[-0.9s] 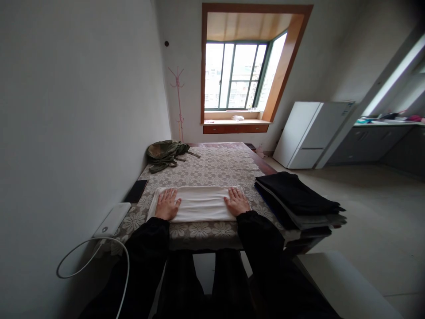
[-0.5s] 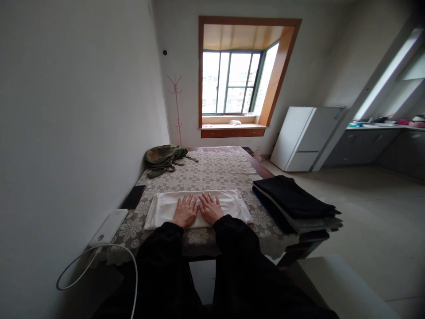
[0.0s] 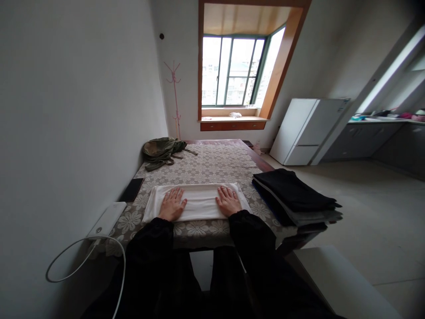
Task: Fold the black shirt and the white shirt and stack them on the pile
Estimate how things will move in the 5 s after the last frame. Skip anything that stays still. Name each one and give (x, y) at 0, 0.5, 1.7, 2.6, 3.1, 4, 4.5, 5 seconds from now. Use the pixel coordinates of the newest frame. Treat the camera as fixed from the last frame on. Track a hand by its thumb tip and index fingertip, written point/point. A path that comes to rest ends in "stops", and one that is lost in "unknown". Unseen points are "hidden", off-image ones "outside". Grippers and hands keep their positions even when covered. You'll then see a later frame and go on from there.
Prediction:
white shirt: (198, 202) (198, 202) (196, 202) (207, 201) (222, 198) stops
left hand: (185, 200)/(183, 190) (165, 201)/(160, 192) (151, 211)/(152, 206) (186, 188)/(182, 180) (235, 231)/(239, 221) (224, 239)/(221, 221) (219, 205)/(219, 197) (218, 205)/(216, 193)
right hand: (217, 198)/(219, 189) (220, 198)/(222, 189) (219, 199)/(221, 190) (221, 183)/(212, 181) (223, 196)/(221, 186) (243, 202)/(235, 189) (245, 204)/(235, 191) (218, 194)/(216, 184)

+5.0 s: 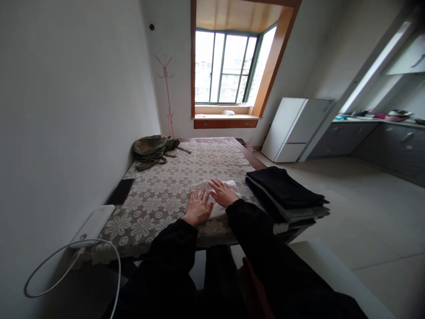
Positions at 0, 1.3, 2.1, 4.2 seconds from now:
white shirt: (216, 198) (214, 201) (216, 202) (277, 179)
left hand: (212, 205)/(210, 193) (199, 197)/(200, 188) (200, 201)/(197, 185) (205, 200)/(202, 192)
right hand: (213, 194)/(210, 184) (230, 196)/(229, 192) (232, 202)/(228, 191) (302, 183)/(316, 172)

